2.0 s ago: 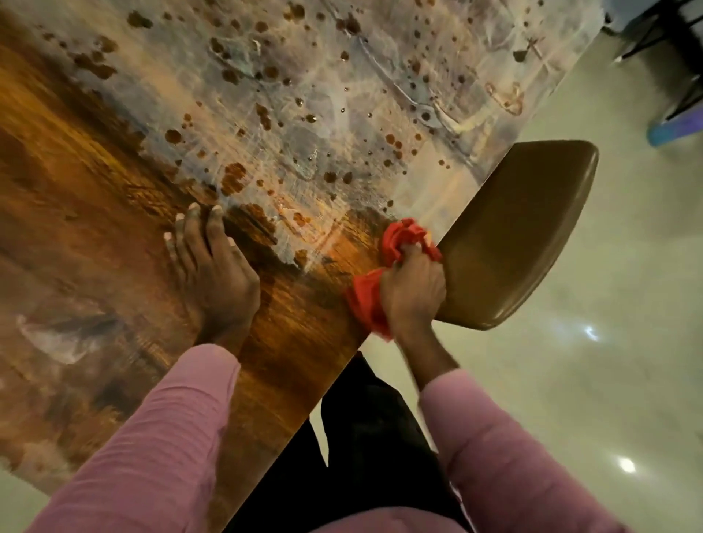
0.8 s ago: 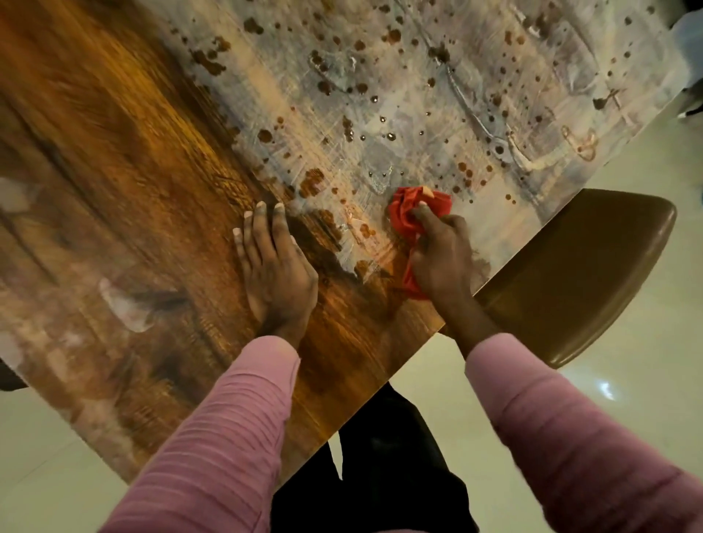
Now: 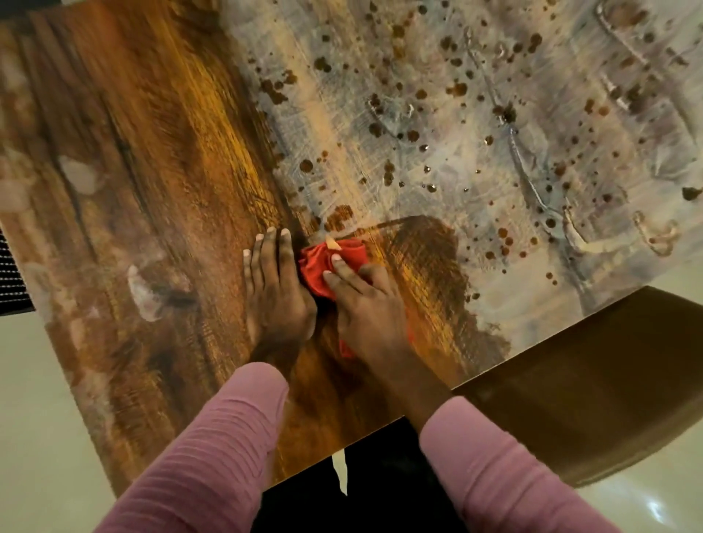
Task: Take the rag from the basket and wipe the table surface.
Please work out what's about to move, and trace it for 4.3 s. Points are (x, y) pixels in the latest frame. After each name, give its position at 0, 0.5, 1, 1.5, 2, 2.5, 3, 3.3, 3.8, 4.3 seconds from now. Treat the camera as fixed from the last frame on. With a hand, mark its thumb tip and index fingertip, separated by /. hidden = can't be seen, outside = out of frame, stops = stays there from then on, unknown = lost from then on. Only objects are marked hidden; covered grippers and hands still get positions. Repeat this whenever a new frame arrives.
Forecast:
red rag: (327, 267) (302, 222) (338, 164) (366, 135) (361, 104) (295, 88) (227, 76) (334, 18) (240, 28) (189, 5)
left hand: (304, 273)/(278, 232) (312, 276)/(275, 235) (295, 267)/(275, 234) (296, 266)/(277, 233) (230, 177)/(206, 151) (225, 130)/(198, 99) (239, 140)/(196, 103) (225, 127)/(200, 101) (227, 126)/(207, 106) (234, 83)/(208, 53)
right hand: (338, 300)/(329, 271) (312, 252)/(303, 224) (341, 191)/(343, 157) (368, 146)/(373, 126) (365, 122)/(361, 98) (304, 108)/(296, 88) (234, 102)/(226, 84) (339, 30)/(339, 11) (253, 47)/(240, 22) (202, 17)/outside

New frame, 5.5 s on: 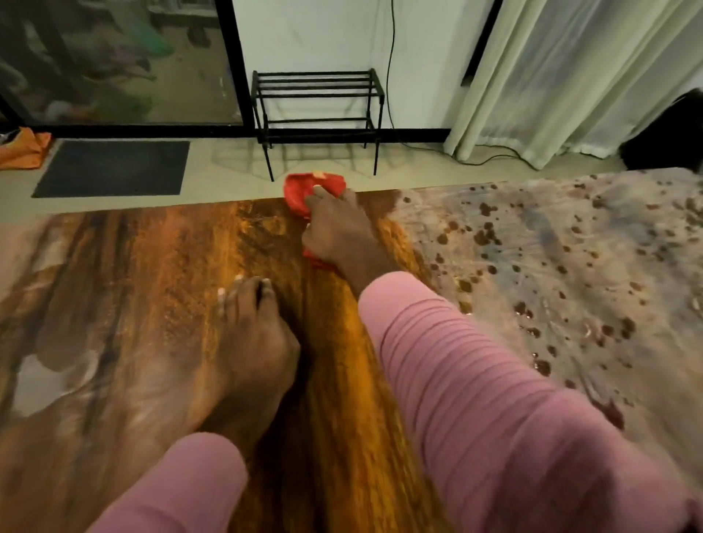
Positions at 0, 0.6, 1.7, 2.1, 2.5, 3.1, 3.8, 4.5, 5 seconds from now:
red rag: (308, 196) (398, 193) (494, 200) (404, 240) (525, 237) (549, 283) (573, 329) (581, 415) (638, 480)
left hand: (274, 314)/(262, 286) (400, 286)/(385, 255) (399, 285)/(383, 259) (406, 290)/(389, 258) (401, 284)/(384, 256) (401, 286)/(384, 255) (402, 286)/(384, 262) (447, 514)/(437, 451) (458, 517)/(442, 452)
right hand: (310, 227)/(311, 198) (401, 213)/(402, 205) (496, 216)/(494, 201) (414, 268)/(402, 239) (531, 254)/(528, 232) (559, 308)/(553, 272) (584, 361)/(579, 318) (589, 463)/(578, 410) outside/(634, 476)

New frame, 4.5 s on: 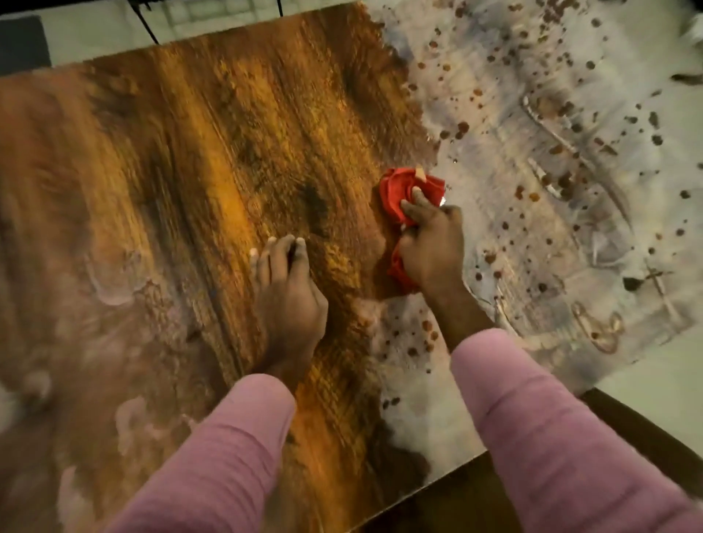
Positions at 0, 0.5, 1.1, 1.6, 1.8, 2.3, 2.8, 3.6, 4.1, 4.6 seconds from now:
red rag: (404, 200) (437, 234) (423, 278) (348, 404) (441, 359) (425, 431) (423, 463) (440, 408) (480, 361) (549, 333)
left hand: (297, 275)/(295, 243) (310, 278)/(302, 245) (308, 279)/(306, 245) (312, 279)/(309, 244) (321, 284)/(327, 251) (373, 329)/(389, 295) (398, 352)/(412, 320) (397, 347)/(403, 312) (429, 317)/(415, 286) (427, 312)/(409, 283)
right hand: (408, 230)/(405, 197) (442, 263)/(437, 232) (435, 312)/(426, 282) (365, 459)/(346, 411) (436, 392)/(443, 351) (402, 452)/(435, 422) (404, 484)/(434, 452) (435, 443)/(438, 398) (492, 404)/(479, 368) (562, 360)/(546, 333)

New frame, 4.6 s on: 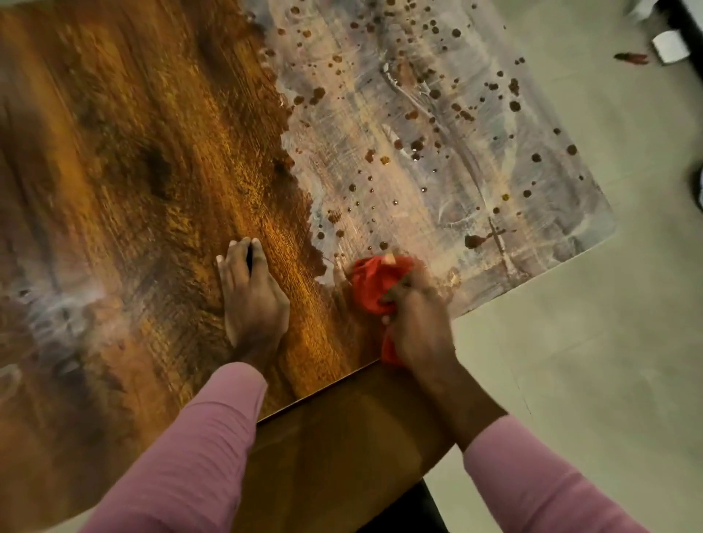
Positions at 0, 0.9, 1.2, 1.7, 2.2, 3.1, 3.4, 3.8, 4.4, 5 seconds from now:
red rag: (379, 286) (370, 245) (333, 230) (399, 250) (431, 295) (393, 306) (386, 226) (404, 171) (379, 129) (367, 91)
left hand: (260, 267)/(247, 241) (263, 267)/(250, 242) (262, 270)/(251, 242) (266, 273)/(255, 241) (274, 271)/(266, 240) (271, 272)/(261, 241) (260, 260)/(243, 235) (255, 208)/(239, 188) (235, 176)/(220, 152) (238, 171)/(226, 152)
right hand: (388, 310)/(377, 286) (385, 275)/(379, 249) (345, 259)/(337, 234) (398, 272)/(399, 249) (431, 310)/(433, 310) (396, 310)/(398, 302) (380, 250)/(387, 233) (402, 189)/(413, 170) (384, 150)/(390, 125) (373, 107)/(372, 88)

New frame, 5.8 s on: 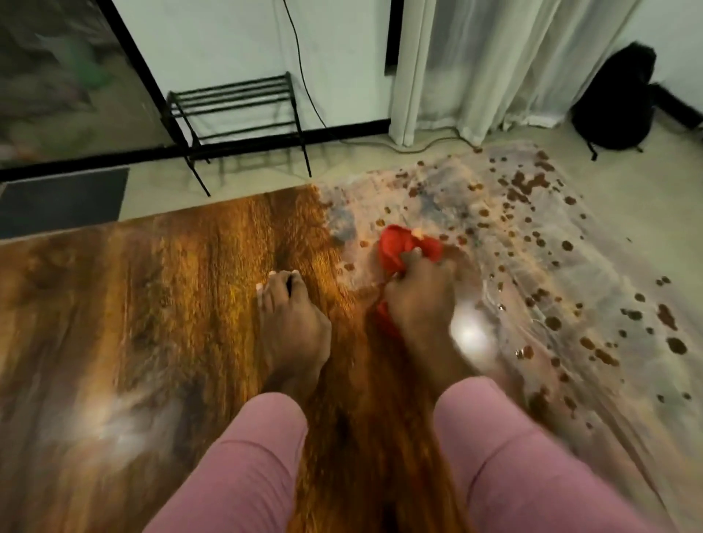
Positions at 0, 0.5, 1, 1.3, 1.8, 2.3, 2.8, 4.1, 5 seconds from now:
red rag: (402, 253) (432, 217) (382, 195) (338, 187) (387, 165) (310, 181) (351, 176) (428, 187) (510, 217)
left hand: (300, 299)/(289, 272) (306, 261)/(294, 239) (307, 263)/(297, 241) (307, 262)/(296, 238) (307, 262)/(296, 237) (308, 263)/(297, 233) (309, 265)/(298, 243) (423, 230)/(409, 216) (420, 236)/(406, 215)
right hand: (394, 267)/(401, 260) (437, 235)/(437, 221) (385, 216)/(386, 205) (333, 208)/(341, 200) (390, 186)/(396, 182) (323, 197)/(318, 182) (357, 196)/(358, 183) (436, 207)/(432, 190) (518, 231)/(508, 214)

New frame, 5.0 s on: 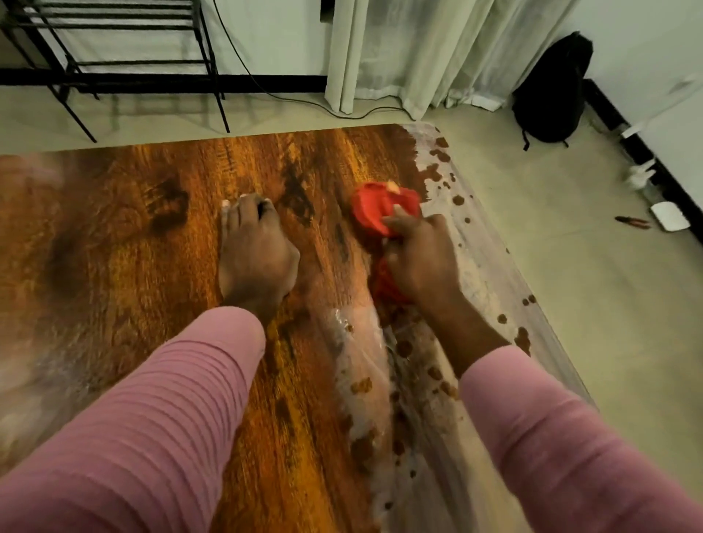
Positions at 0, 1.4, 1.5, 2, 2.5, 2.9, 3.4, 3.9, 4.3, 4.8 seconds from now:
red rag: (382, 215) (428, 287) (432, 287) (444, 344) (429, 423) outside outside outside outside outside
left hand: (272, 230)/(261, 201) (281, 397)/(275, 348) (282, 397)/(276, 345) (283, 398)/(276, 347) (277, 398)/(275, 347) (307, 502)/(292, 412) outside outside outside outside
right hand: (388, 233)/(382, 211) (434, 315)/(429, 281) (444, 313)/(441, 279) (454, 372)/(448, 335) (439, 463)/(434, 419) outside outside outside outside outside

